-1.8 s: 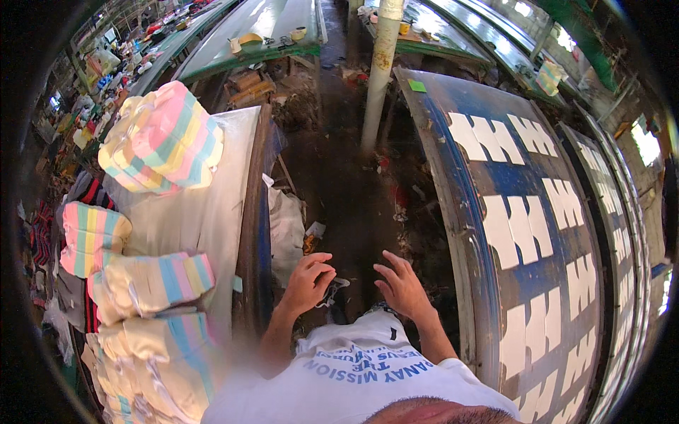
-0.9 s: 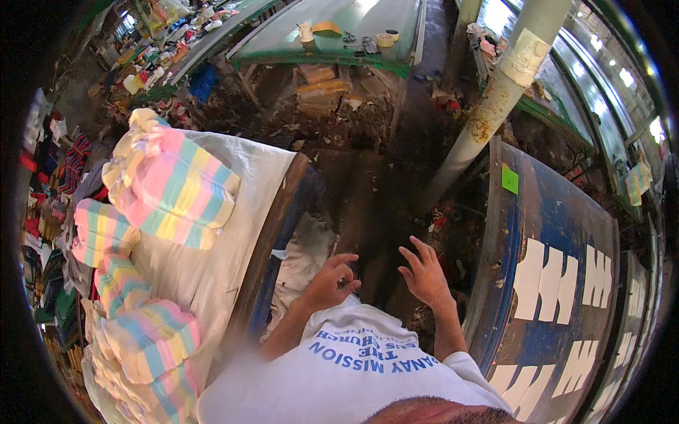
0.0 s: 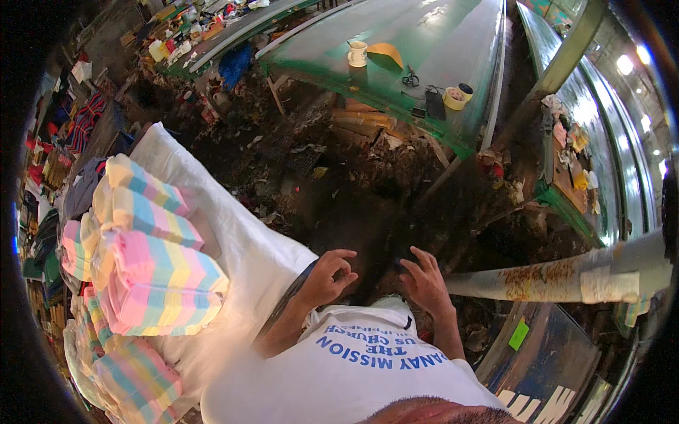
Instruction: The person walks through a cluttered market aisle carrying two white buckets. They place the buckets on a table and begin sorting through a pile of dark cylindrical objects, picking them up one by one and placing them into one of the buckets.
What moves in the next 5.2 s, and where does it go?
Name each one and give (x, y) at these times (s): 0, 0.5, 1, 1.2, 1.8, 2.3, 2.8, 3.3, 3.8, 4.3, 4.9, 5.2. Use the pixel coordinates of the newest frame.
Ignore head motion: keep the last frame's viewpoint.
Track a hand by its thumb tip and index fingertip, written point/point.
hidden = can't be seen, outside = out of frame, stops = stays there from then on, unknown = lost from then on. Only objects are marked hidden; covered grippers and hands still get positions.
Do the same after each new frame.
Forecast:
left hand: (356, 278)/(348, 275) (436, 186)/(443, 169) (456, 155)/(467, 140) (468, 131)/(474, 120) (506, 157)/(510, 158) (556, 202)/(561, 203) (577, 249)/(580, 252) (596, 256)/(598, 258) (600, 270)/(600, 271) (612, 310)/(613, 308) (611, 339)/(613, 337) (618, 339)/(619, 337)
right hand: (404, 276)/(404, 261) (456, 197)/(456, 182) (480, 176)/(483, 166) (491, 166)/(494, 156) (522, 173)/(527, 165) (566, 211)/(571, 204) (576, 259)/(585, 258) (586, 261)/(591, 259) (594, 279)/(596, 277) (608, 318)/(610, 317) (603, 342)/(606, 343) (613, 344)/(615, 343)

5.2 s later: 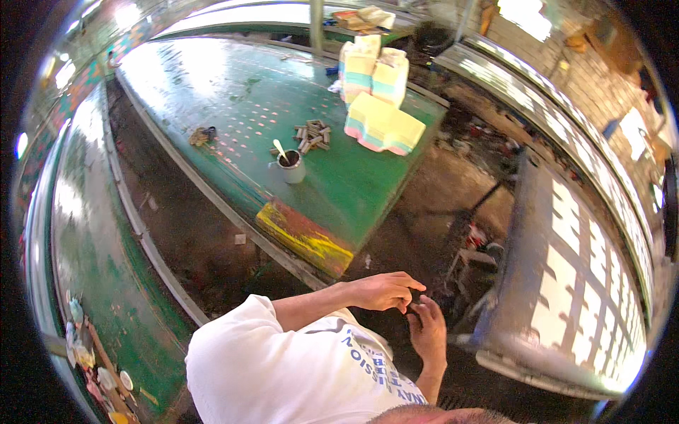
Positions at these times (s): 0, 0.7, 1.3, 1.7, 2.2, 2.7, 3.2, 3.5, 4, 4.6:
left hand: (404, 309)/(402, 305) (454, 199)/(453, 192) (481, 155)/(481, 150) (486, 115)/(486, 112) (472, 102)/(470, 100) (459, 79)/(457, 78) (428, 64)/(424, 62) (382, 50)/(377, 49) (390, 45)/(389, 45) (413, 34)/(413, 34)
right hand: (411, 318)/(414, 308) (454, 206)/(452, 198) (479, 164)/(478, 157) (491, 132)/(490, 127) (477, 111)/(475, 107) (460, 78)/(457, 74) (431, 67)/(424, 62) (402, 51)/(396, 44) (402, 49)/(399, 47) (424, 44)/(423, 43)

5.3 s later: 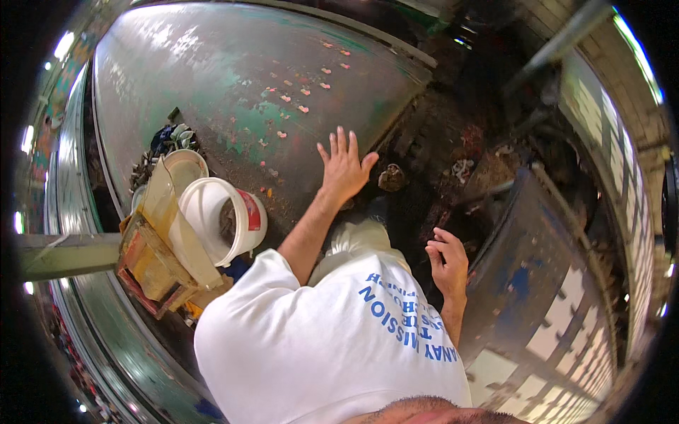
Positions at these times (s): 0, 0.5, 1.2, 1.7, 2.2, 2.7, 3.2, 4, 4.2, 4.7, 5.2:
left hand: (373, 157)/(350, 134) (338, 84)/(312, 80) (321, 69)/(299, 73) (337, 66)/(326, 66) (344, 63)/(338, 63) (345, 69)/(330, 65) (350, 25)/(345, 23) (433, 3)/outside (432, 6)/outside (422, 8)/(412, 4) (421, 5)/(417, 2)
right hand: (425, 249)/(430, 243) (436, 149)/(435, 144) (469, 68)/(466, 66) (455, 61)/(451, 60) (424, 33)/(420, 34) (392, 3)/outside outside (423, 15)/(418, 22) (416, 10)/(408, 15) (424, 13)/(404, 3) (420, 9)/outside

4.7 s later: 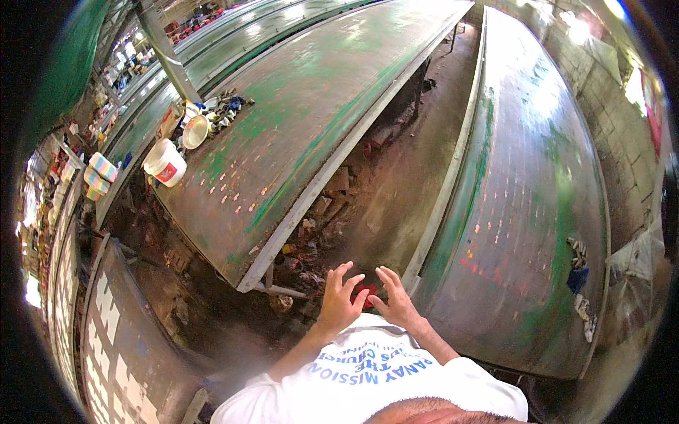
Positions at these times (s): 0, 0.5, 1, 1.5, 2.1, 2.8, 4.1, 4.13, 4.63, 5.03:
wooden screen-printing frame with yellow flap: (170, 122) (170, 122) (170, 122) (170, 122) (170, 122) (170, 122) (173, 141) (175, 140) (185, 139) (169, 134)
left hand: (366, 292)/(362, 275) (373, 291)/(372, 283) (361, 307)/(356, 284) (228, 303)/(238, 274) (168, 323)/(174, 310) (178, 291)/(172, 285) (163, 157)/(168, 157) (164, 155)/(170, 157) (175, 144)/(173, 144) (160, 135)/(163, 132)
right hand: (370, 298)/(378, 268) (384, 294)/(394, 265) (369, 271)/(359, 258) (256, 312)/(246, 274) (157, 314)/(147, 281) (142, 254)/(146, 247) (148, 186)/(148, 176) (147, 186)/(147, 176) (146, 184)/(146, 176) (146, 183)/(144, 171)

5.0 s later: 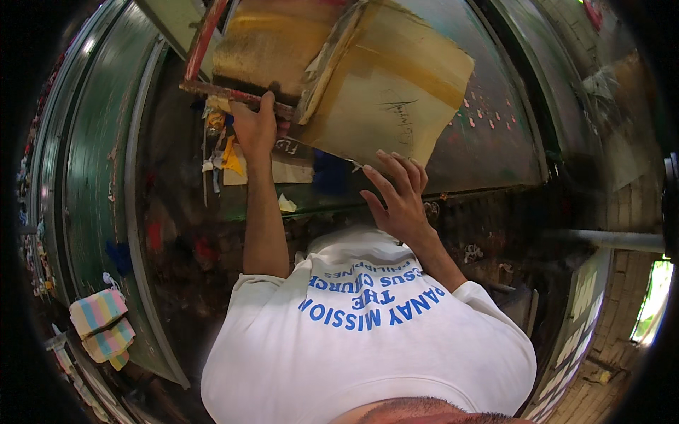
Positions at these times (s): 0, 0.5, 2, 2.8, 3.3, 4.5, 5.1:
wooden screen-printing frame with yellow flap: (329, 72) (495, 87) (471, 126) stops
white plastic bucket with red label: (390, 125) (390, 125) (376, 116) (373, 115) (370, 112) (361, 112) (365, 111)
left hand: (271, 93)/(248, 94) (456, 75)/(412, 43) (316, 191)/(305, 158) (268, 98)/(262, 79) (277, 94)/(260, 76) (297, 90)/(291, 71) (299, 94)/(308, 82)
right hand: (368, 194)/(366, 170) (460, 182)/(479, 160) (402, 165)/(431, 142) (386, 164)/(405, 128) (380, 164)/(401, 117) (354, 163)/(378, 140) (354, 161)/(378, 138)

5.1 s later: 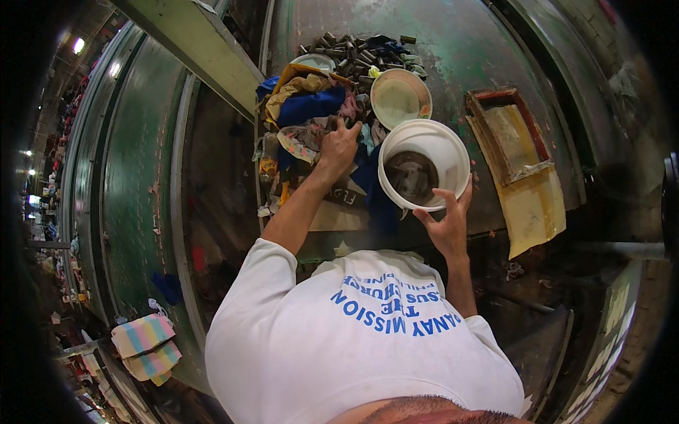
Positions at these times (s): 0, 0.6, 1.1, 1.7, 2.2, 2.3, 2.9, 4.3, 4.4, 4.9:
white plastic bucket with red label: (424, 165) (424, 163) (424, 161) (423, 161) (423, 162) (423, 161) (424, 161) (435, 177) (440, 176) (426, 165)
shallow cream plastic bowl: (401, 99) (401, 99) (401, 99) (401, 99) (401, 99) (401, 99) (401, 99) (399, 103) (396, 108) (303, 174)
small dark metal cylinder: hidden (347, 130) (346, 112) hidden hidden hidden hidden hidden hidden hidden
small dark metal cylinder: hidden hidden hidden hidden (342, 146) (343, 131) hidden hidden hidden hidden
left hand: (350, 136)/(358, 122) (349, 135)/(355, 115) (356, 119)/(355, 99) (336, 143)/(334, 130) (348, 143)/(339, 136) (359, 135)/(344, 130) (352, 123)/(357, 118) (378, 111)/(372, 110) (374, 115)/(367, 111) (281, 204)/(280, 198)

